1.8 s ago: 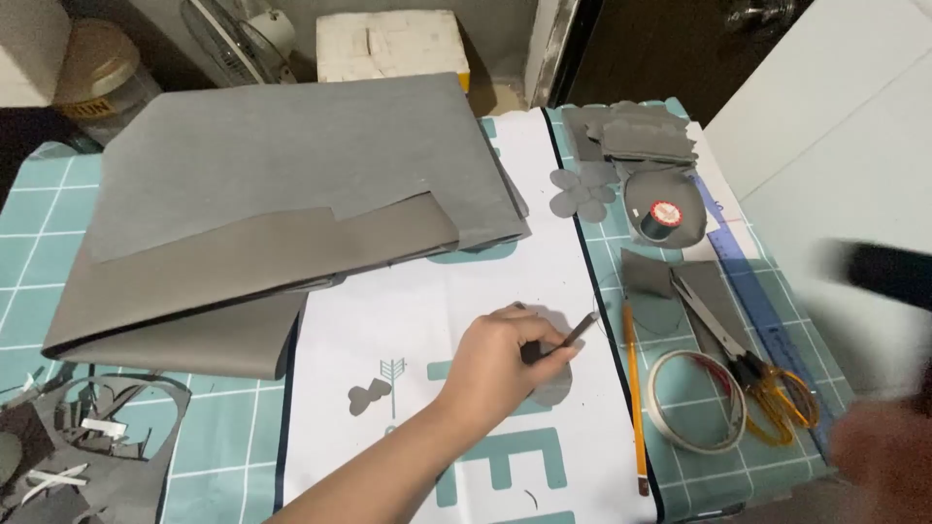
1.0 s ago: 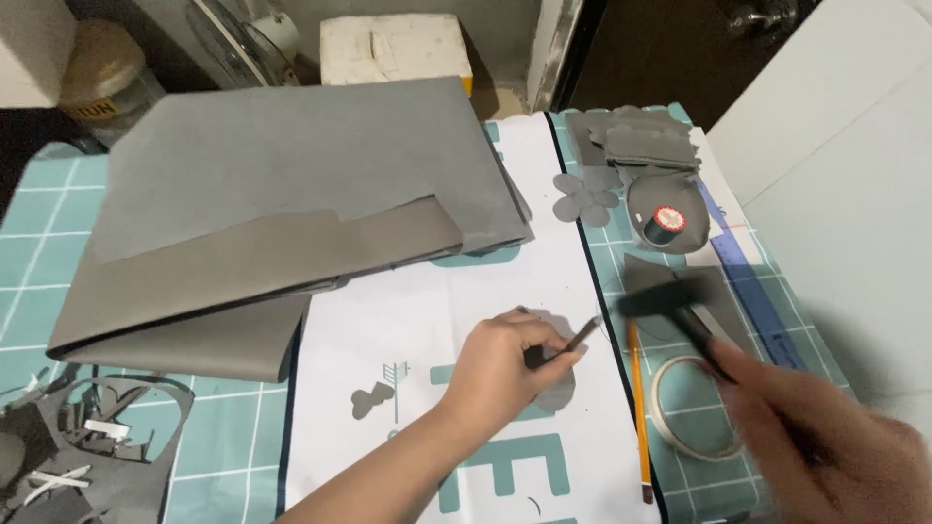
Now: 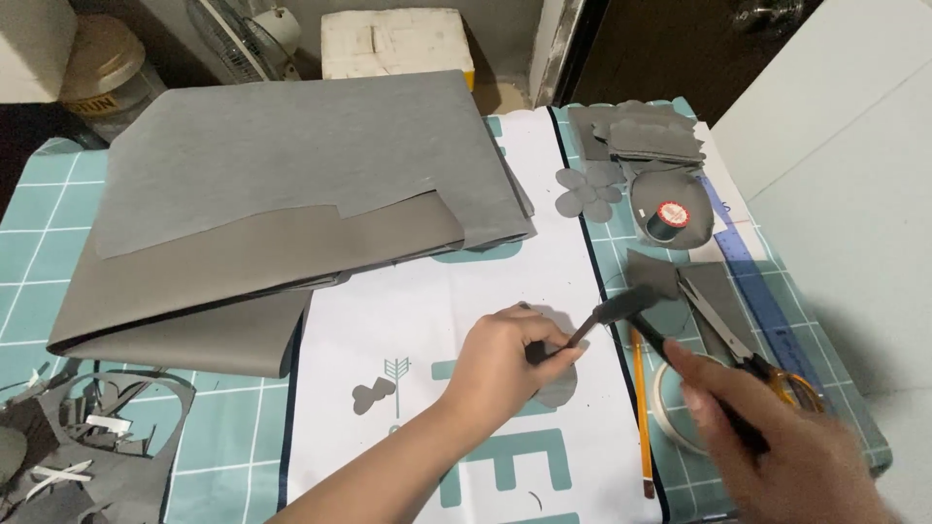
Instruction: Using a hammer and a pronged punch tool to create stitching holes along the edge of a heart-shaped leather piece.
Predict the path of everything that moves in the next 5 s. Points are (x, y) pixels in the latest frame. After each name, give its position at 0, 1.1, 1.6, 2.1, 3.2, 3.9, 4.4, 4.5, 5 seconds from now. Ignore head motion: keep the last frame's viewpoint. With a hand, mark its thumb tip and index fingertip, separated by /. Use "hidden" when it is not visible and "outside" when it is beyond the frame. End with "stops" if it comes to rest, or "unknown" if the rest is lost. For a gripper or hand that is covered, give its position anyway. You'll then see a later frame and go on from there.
black hammer: (660, 342) (658, 351) (722, 331) (905, 305) (668, 345) (709, 320) (729, 286) (792, 324) (698, 315)
right hand: (710, 398)/(699, 368) (711, 399)/(688, 353) (754, 401)/(736, 353) (831, 377)/(848, 432) (724, 404)/(693, 345) (707, 380)/(719, 363) (718, 351)/(675, 347) (750, 358)/(694, 359) (717, 379)/(702, 333)

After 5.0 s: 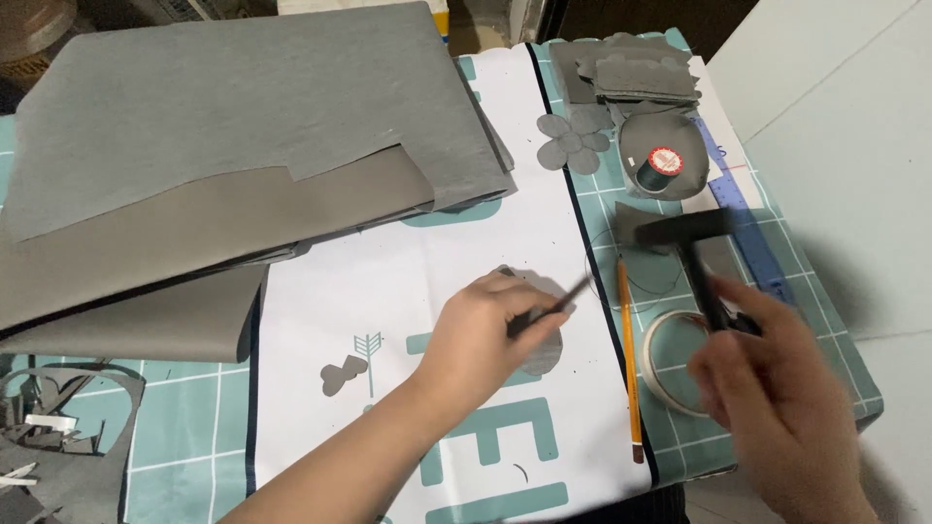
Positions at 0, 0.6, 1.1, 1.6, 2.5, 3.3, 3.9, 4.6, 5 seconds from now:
black hammer: (698, 272) (640, 205) (747, 202) (717, 212) (700, 211) (710, 215) (706, 217) (641, 230) (723, 240)
metal pronged punch: (556, 306) (582, 276) (631, 273) (622, 282) (609, 287) (609, 291) (612, 292) (577, 308) (587, 305)
left hand: (562, 318)/(560, 309) (514, 335)/(517, 329) (496, 351)/(526, 327) (535, 384)/(549, 325) (535, 385)/(546, 331) (532, 383)/(544, 331) (530, 383)/(544, 331) (582, 327)/(583, 307) (590, 323)/(575, 325)
right hand: (718, 342)/(701, 292) (571, 283)/(621, 284) (645, 261)/(699, 268) (623, 279)/(678, 278) (604, 285)/(660, 276) (600, 287)/(669, 286) (597, 290)/(665, 278) (586, 301)/(632, 300) (653, 317)/(699, 314)

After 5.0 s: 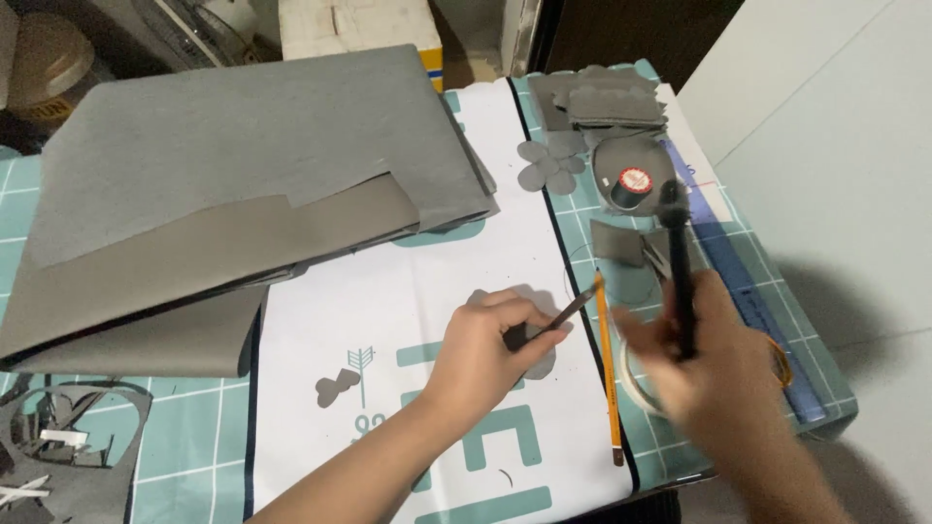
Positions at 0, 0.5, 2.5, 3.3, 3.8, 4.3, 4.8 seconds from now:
black hammer: (679, 255) (660, 321) (638, 308) (700, 294) (635, 311) (621, 316) (740, 282)
right hand: (620, 328)/(663, 324) (696, 367)/(655, 300) (704, 374)/(695, 344) (747, 379)/(735, 313) (702, 374)/(671, 314) (718, 377)/(698, 337) (745, 364)/(726, 299)

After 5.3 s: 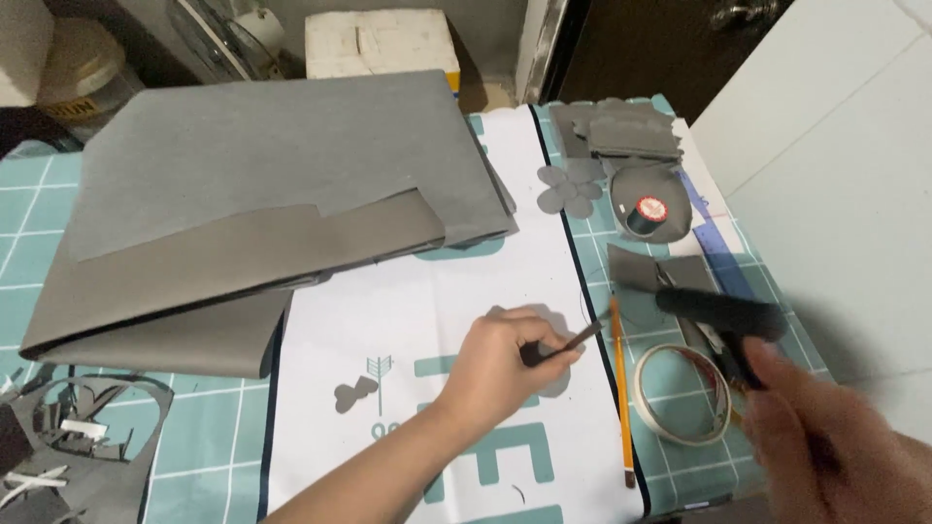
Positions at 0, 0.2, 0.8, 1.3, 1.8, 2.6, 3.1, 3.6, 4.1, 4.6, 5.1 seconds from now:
black hammer: (731, 332) (765, 316) (667, 323) (803, 335) (654, 337) (893, 385) (652, 358) (695, 372) (669, 354) (662, 362) (655, 353)
right hand: (734, 398)/(711, 349) (783, 399)/(788, 346) (720, 397)/(684, 338) (822, 355)/(825, 440) (712, 407)/(678, 344) (788, 396)/(797, 402) (702, 407)/(672, 350) (702, 429)/(707, 372) (706, 422)/(700, 368) (705, 424)/(695, 373) (704, 422)/(694, 394)

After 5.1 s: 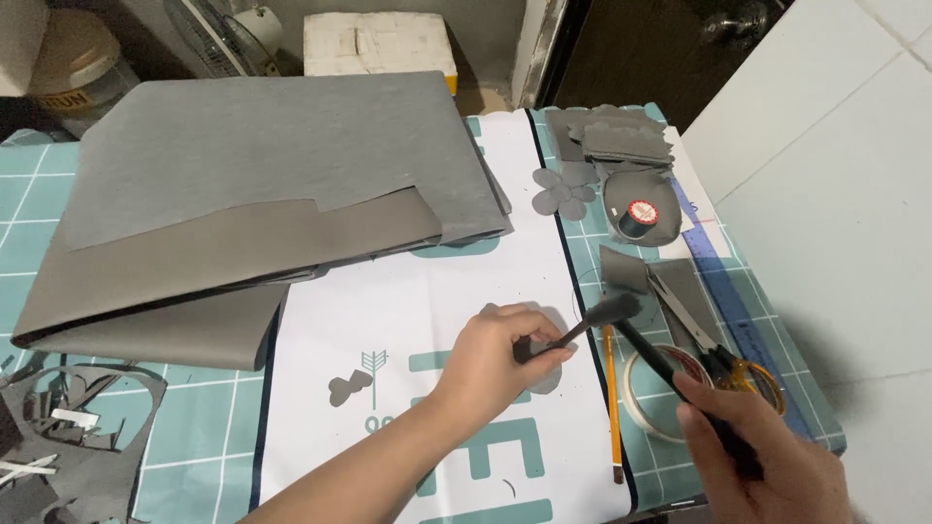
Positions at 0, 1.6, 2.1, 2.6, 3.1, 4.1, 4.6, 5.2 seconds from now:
black hammer: (648, 352) (795, 317) (859, 333) (664, 346) (663, 348) (770, 363) (833, 372) (649, 353)
right hand: (694, 419)/(685, 392) (809, 451)/(796, 424) (828, 424)/(812, 449) (714, 415)/(705, 395) (728, 411)/(718, 384) (687, 457)/(725, 384) (772, 410)/(779, 446) (708, 418)/(693, 393)

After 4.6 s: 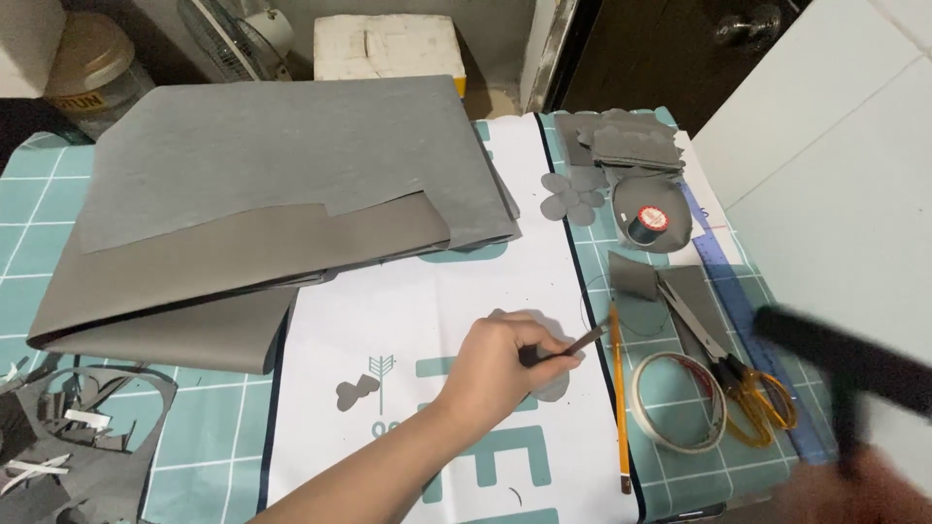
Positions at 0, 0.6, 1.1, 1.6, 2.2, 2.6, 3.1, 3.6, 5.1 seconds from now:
black hammer: (849, 381) (661, 359) (654, 361) (681, 283) (702, 264) (791, 306) (768, 308) (757, 296) (704, 237)
metal pronged punch: (569, 346) (569, 349) (567, 349) (567, 349) (609, 336) (658, 360) (642, 380) (641, 369) (637, 327)
heart-shaped gray leather piece: (549, 381) (549, 381) (549, 381) (549, 381) (542, 370) (534, 378) (525, 372) (532, 362) (520, 357)
left hand: (579, 363)/(571, 358) (576, 364)/(566, 366) (574, 363)/(567, 365) (568, 372)/(566, 362) (538, 365)/(541, 348) (538, 366)/(546, 347) (521, 338)/(512, 331) (497, 309)/(476, 343) (501, 309)/(497, 315)
right hand: (786, 419)/(792, 454) (721, 426)/(705, 400) (721, 428)/(706, 403) (603, 367)/(654, 364) (598, 345)/(644, 333) (671, 354)/(724, 363) (646, 375)/(709, 381) (640, 371)/(700, 369) (638, 313)/(672, 309)

